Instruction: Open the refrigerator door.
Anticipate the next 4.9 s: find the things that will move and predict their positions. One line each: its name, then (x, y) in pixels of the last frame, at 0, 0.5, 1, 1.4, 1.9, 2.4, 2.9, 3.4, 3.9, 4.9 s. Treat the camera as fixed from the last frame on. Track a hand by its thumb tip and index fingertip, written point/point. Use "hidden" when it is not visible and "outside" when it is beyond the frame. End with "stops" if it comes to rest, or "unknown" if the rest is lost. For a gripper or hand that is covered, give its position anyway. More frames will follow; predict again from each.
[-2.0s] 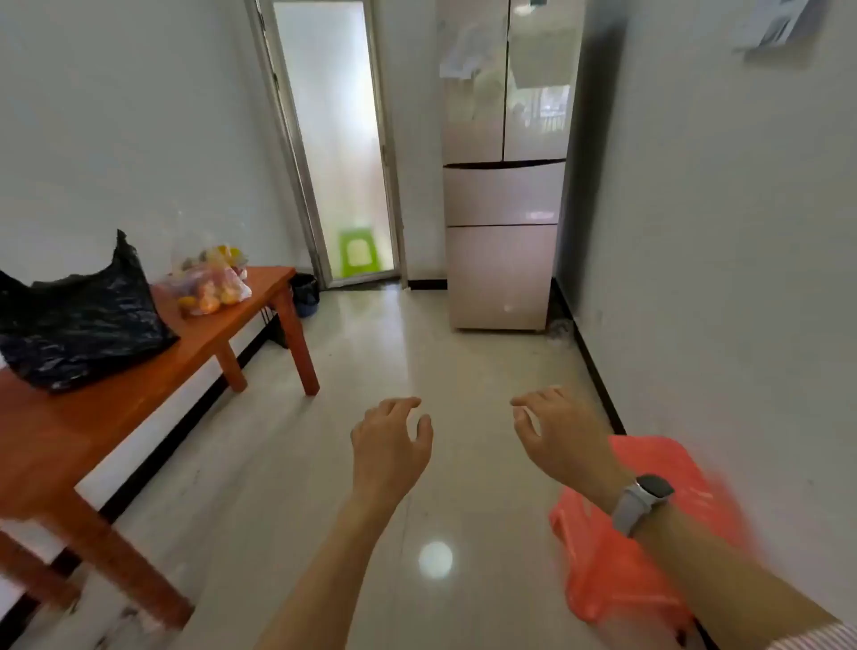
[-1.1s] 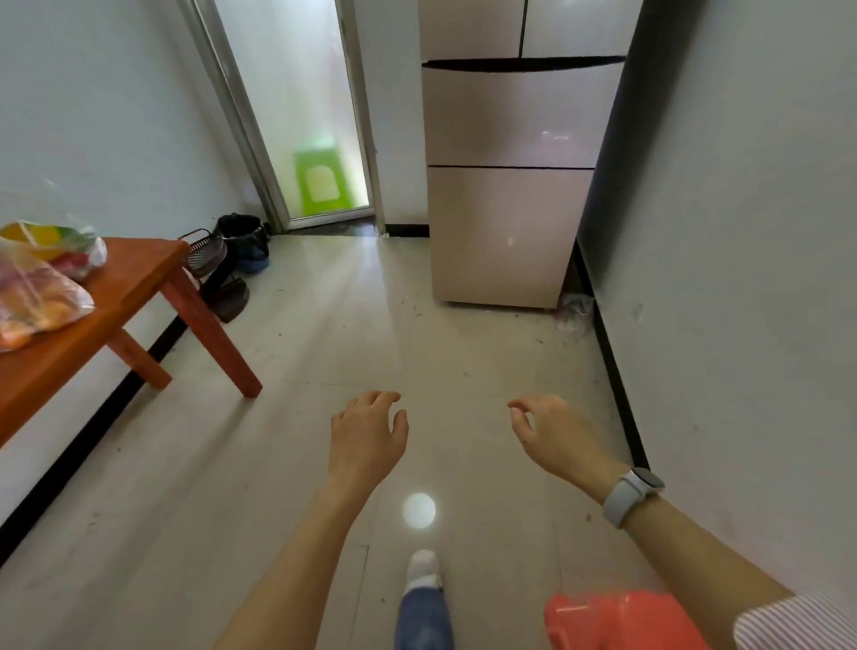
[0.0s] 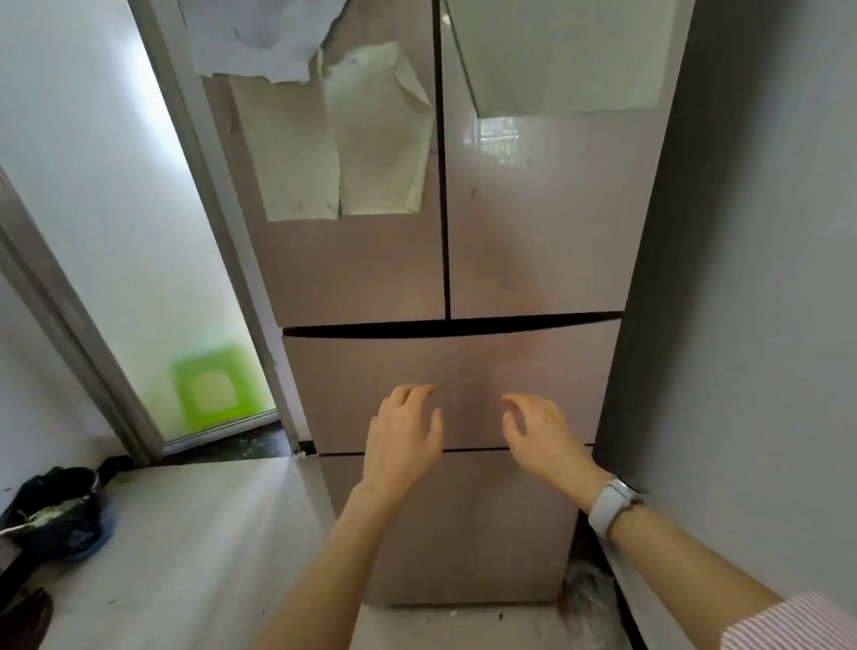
left upper refrigerator door: (341, 161) (341, 161) (341, 161) (340, 182) (338, 184) (333, 185) (319, 196) (313, 223) (217, 229) (230, 264)
right upper refrigerator door: (556, 158) (556, 158) (556, 158) (556, 158) (556, 158) (556, 158) (539, 180) (515, 223) (515, 223) (606, 173)
left hand: (435, 409)/(431, 385) (413, 301)/(438, 270) (416, 337)/(407, 306) (406, 297)/(406, 310) (401, 298)/(409, 314) (400, 315)/(405, 328) (385, 335)/(380, 341) (335, 368)/(300, 337) (270, 386)/(238, 345) (481, 320)/(473, 276)
right hand: (505, 412)/(501, 394) (479, 299)/(476, 232) (481, 292)/(476, 231) (471, 308)/(478, 240) (471, 312)/(476, 240) (457, 290)/(466, 244) (430, 335)/(414, 293) (383, 382)/(361, 340) (305, 396)/(293, 337) (556, 361)/(539, 324)

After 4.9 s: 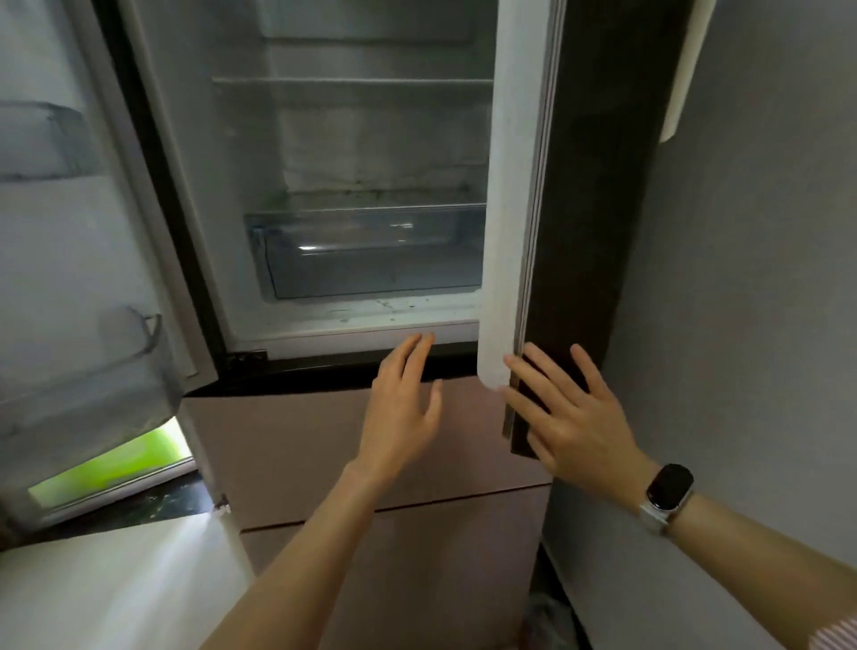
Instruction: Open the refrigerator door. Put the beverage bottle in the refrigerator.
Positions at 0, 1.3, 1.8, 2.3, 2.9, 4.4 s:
right upper refrigerator door: (576, 214) (730, 219) stops
left hand: (439, 379)/(427, 328) (526, 432)/(526, 387) outside unknown
right hand: (526, 424)/(505, 381) (603, 432)/(591, 401) outside unknown

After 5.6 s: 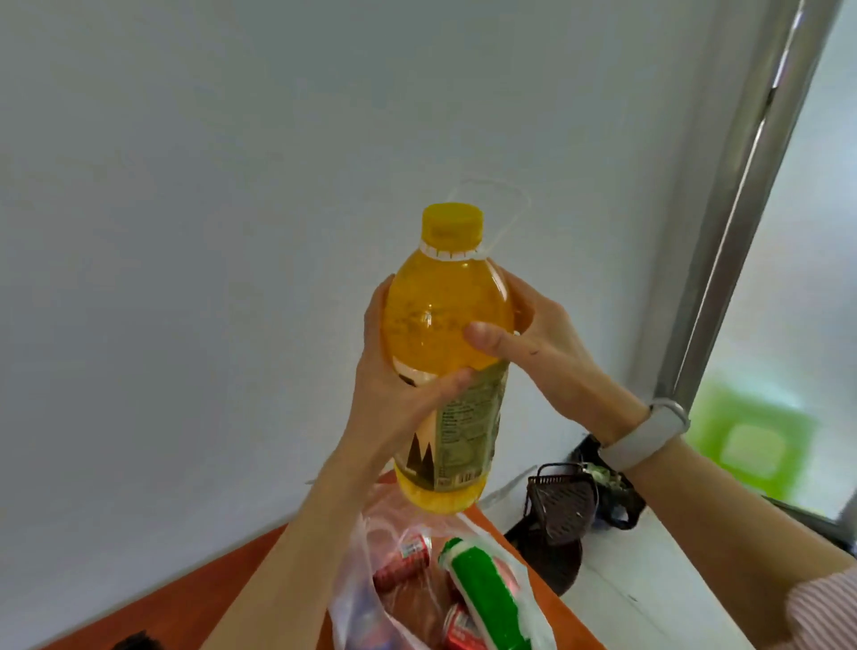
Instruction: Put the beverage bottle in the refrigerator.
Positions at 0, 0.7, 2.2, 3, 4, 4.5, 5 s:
large orange beverage bottle: (449, 362) outside hidden hidden hidden hidden hidden

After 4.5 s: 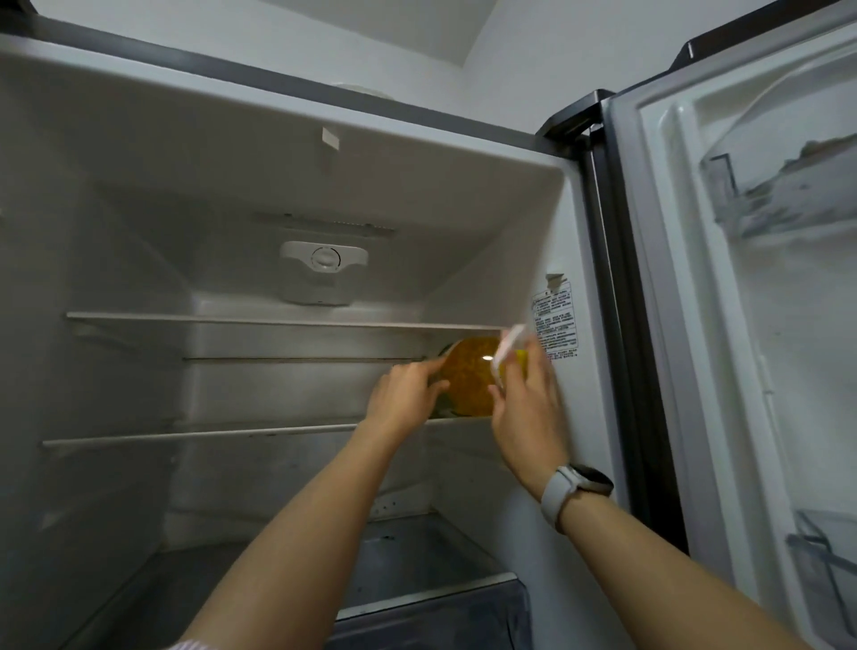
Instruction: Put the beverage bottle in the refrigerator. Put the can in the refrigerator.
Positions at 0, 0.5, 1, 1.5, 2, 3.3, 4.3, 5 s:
large orange beverage bottle: (469, 377) (449, 384) (441, 384) (456, 395) hidden hidden hidden hidden
left hand: (447, 381)/(450, 349) (459, 368)/(446, 326) (466, 413)/(444, 352) (385, 524)/(382, 456) unknown
right hand: (488, 383)/(503, 324) (478, 411)/(480, 346) (490, 424)/(488, 364) (471, 519)/(460, 469) unknown

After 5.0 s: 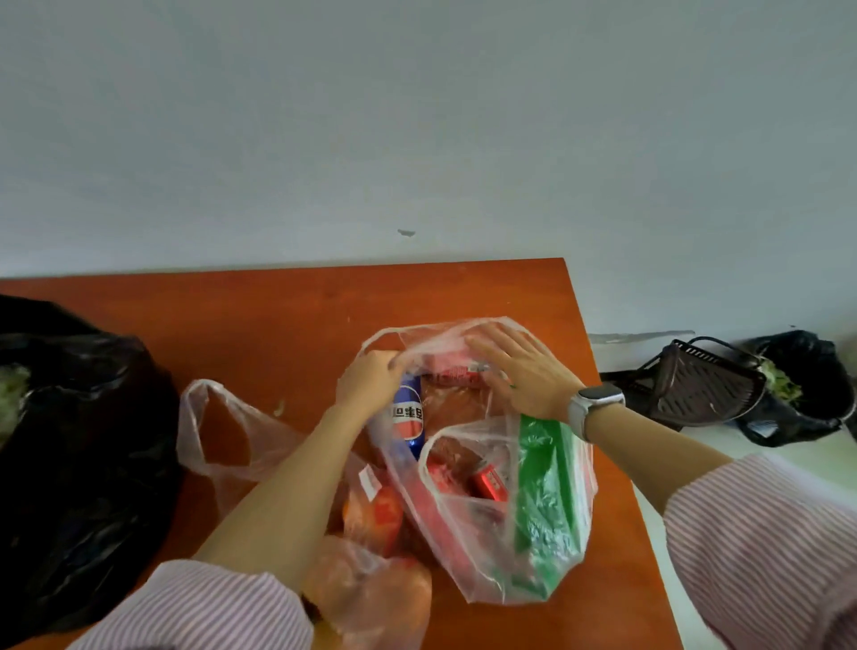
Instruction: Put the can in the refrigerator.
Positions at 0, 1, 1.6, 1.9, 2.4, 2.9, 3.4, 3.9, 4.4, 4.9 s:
blue Pepsi can: (407, 413) (407, 413) (407, 413) (408, 408) (419, 410) (399, 389) (730, 649) hidden hidden hidden
red Coca-Cola can: (453, 367) (453, 367) (453, 367) (456, 375) (463, 359) (522, 360) outside hidden hidden hidden
left hand: (407, 348)/(406, 373) (401, 384)/(416, 362) (383, 378)/(389, 366) (424, 389)/(405, 364) (440, 433)/(413, 390) (429, 387)/(376, 336) (752, 629)/(696, 534) unknown
right hand: (481, 367)/(468, 334) (465, 380)/(437, 364) (477, 346)/(485, 352) (454, 371)/(455, 346) (460, 390)/(465, 334) (517, 356)/(534, 320) outside unknown

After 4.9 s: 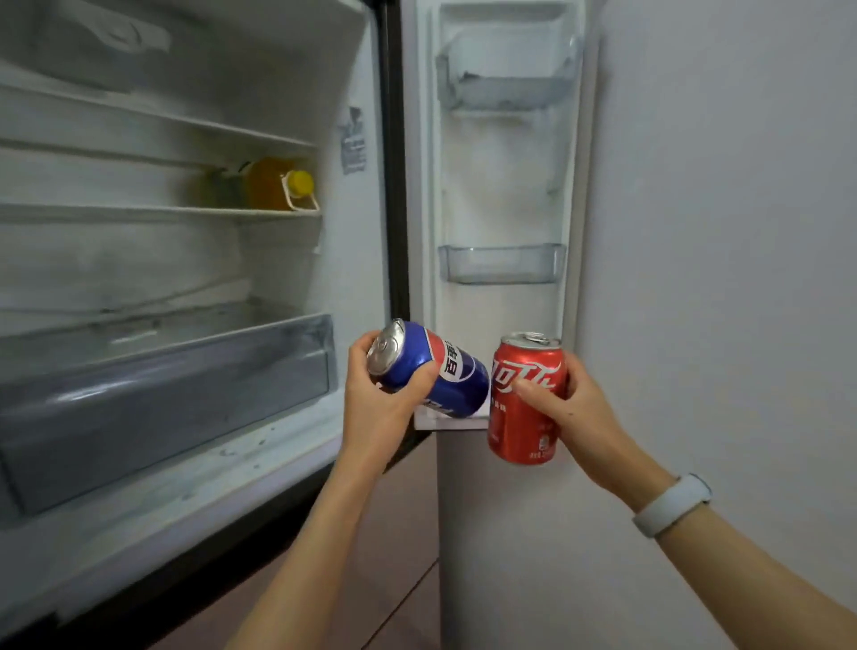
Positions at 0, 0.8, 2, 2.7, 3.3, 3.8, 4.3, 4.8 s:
blue Pepsi can: (428, 369) (477, 213) (485, 232) (491, 229) hidden hidden hidden hidden
red Coca-Cola can: (526, 398) (528, 208) (527, 227) (533, 218) hidden hidden hidden hidden
left hand: (434, 368)/(387, 330) (495, 190)/(456, 159) (481, 226)/(468, 190) (461, 258)/(446, 224) outside unknown
right hand: (505, 392)/(521, 353) (509, 190)/(523, 175) (508, 203)/(536, 176) (521, 254)/(512, 231) outside unknown

